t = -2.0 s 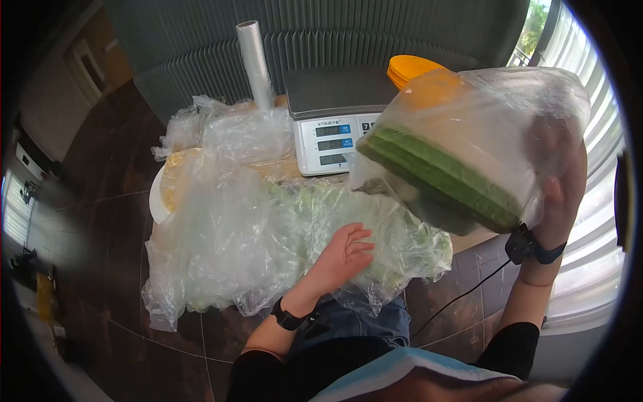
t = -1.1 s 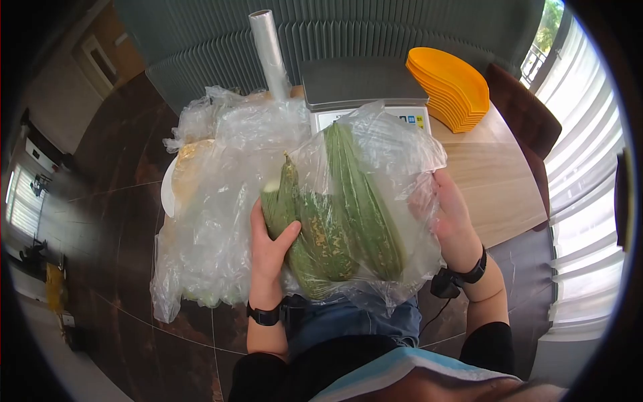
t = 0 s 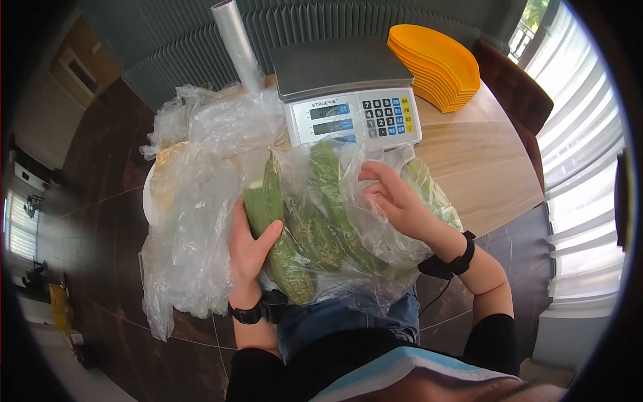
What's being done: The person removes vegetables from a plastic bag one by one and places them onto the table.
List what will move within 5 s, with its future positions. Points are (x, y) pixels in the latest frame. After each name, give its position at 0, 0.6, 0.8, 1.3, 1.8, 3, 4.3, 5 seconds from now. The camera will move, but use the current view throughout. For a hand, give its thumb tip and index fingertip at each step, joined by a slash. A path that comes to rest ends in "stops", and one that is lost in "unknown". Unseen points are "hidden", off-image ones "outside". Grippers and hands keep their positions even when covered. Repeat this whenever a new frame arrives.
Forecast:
long ridged green gourd: (342, 209) (343, 223) (345, 226) (344, 219) (348, 221) (354, 221) (441, 235) (458, 181)
short blemished gourd piece: (314, 233) (304, 237) (301, 237) (302, 230) (302, 228) (303, 226) hidden (300, 222)
slender tapered green gourd: (281, 233) (273, 231) (273, 230) (269, 228) (272, 226) (274, 227) hidden (275, 227)
cut green gourd half: (257, 211) (250, 206) (251, 209) (254, 227) stops
left hand: (278, 224)/(250, 192) (265, 216)/(238, 189) (263, 219)/(235, 194) (342, 292)/(345, 260) (341, 292)/(341, 267) (332, 283)/(333, 278) unknown
right hand: (372, 196)/(362, 175) (434, 246)/(421, 242) (420, 214)/(413, 211) (351, 292)/(366, 229) (362, 295)/(377, 243) (357, 316)/(336, 303) (509, 257)/(498, 227) (465, 219)/(480, 203)

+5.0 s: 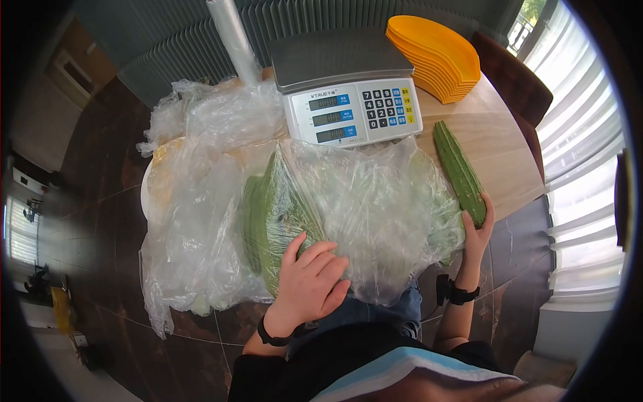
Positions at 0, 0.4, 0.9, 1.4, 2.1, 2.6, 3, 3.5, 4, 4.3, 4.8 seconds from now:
clear plastic bag: (347, 219) (343, 217) (332, 217) (319, 225) (320, 233) (332, 228) (351, 220) (349, 220) (333, 227) (331, 228) (323, 234)
short blemished gourd piece: (301, 216) (301, 218) (297, 226) (294, 237) (294, 234) (328, 239) (513, 187) (485, 173) stops
slender tapered green gourd: (275, 221) (274, 224) (268, 232) (263, 237) (260, 226) (263, 223) (270, 217) (273, 218) (276, 224) (276, 229) (275, 235)
left hand: (342, 278)/(346, 266) (360, 271)/(350, 254) (369, 278)/(364, 264) (348, 292)/(358, 284) (278, 274)/(268, 253) (286, 269)/(275, 244) (290, 266)/(278, 242) (289, 268)/(279, 247) (271, 267)/(275, 260) (268, 273)/(270, 266) (254, 260)/(236, 237)
right hand: (468, 211)/(483, 194) (470, 224)/(476, 214) (372, 281)/(364, 263) (377, 275)/(368, 262) (303, 278)/(317, 215) (357, 261)/(351, 219) (524, 218)/(522, 186) (494, 187)/(507, 172) (382, 288)/(362, 271) (339, 293)/(324, 274) (308, 290)/(303, 264)

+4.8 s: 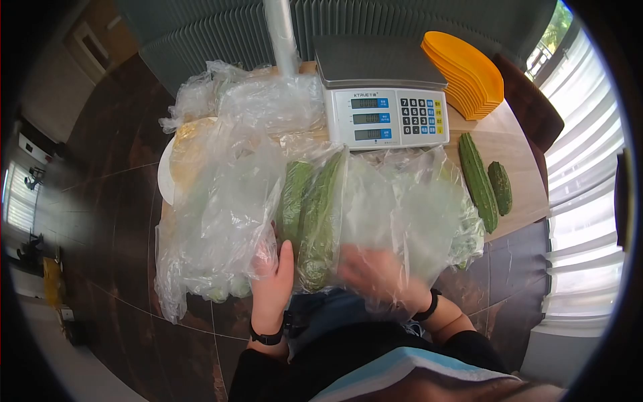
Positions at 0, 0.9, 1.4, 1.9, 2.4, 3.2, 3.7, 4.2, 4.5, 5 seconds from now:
clear plastic bag: (362, 226) (378, 225) (412, 230) (405, 210) (411, 223) (409, 232) (415, 219) (381, 219) (387, 214) (390, 224)
slender tapered green gourd: (320, 221) (362, 217) (403, 239) (430, 216) (424, 223) (383, 239) (418, 252) (464, 252) (541, 228) (511, 182)
cut green gourd half: (293, 206) (323, 203) (381, 228) (364, 212) (373, 216) (361, 203) (394, 209) (288, 186) (278, 185) (314, 197)
left hand: (289, 246)/(271, 222) (322, 251)/(305, 215) (364, 275)/(332, 237) (343, 257)/(316, 223) (361, 252)/(340, 222) (345, 242)/(323, 221) (367, 259)/(341, 225) (275, 236)/(262, 217) (269, 230)/(255, 214) (298, 237)/(279, 218)
right hand: (341, 281)/(338, 254) (354, 277)/(348, 230) (377, 278)/(370, 239) (397, 279)/(391, 229) (400, 278)/(397, 232) (378, 270)/(394, 236) (401, 298)/(410, 229) (492, 294)/(473, 254) (541, 266)/(540, 237) (515, 193)/(517, 183)

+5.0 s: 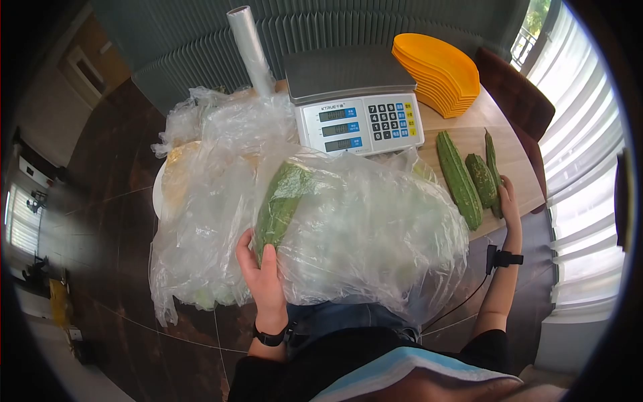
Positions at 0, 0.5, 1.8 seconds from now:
clear plastic bag: (357, 229) (357, 228) (390, 243)
cut green gourd half: (280, 209) (287, 205) (361, 233)
left hand: (267, 246)/(252, 230) (267, 241)/(260, 226) (326, 267)/(319, 255)
right hand: (501, 186)/(503, 175) (497, 209)/(501, 201) (358, 253)/(348, 231)

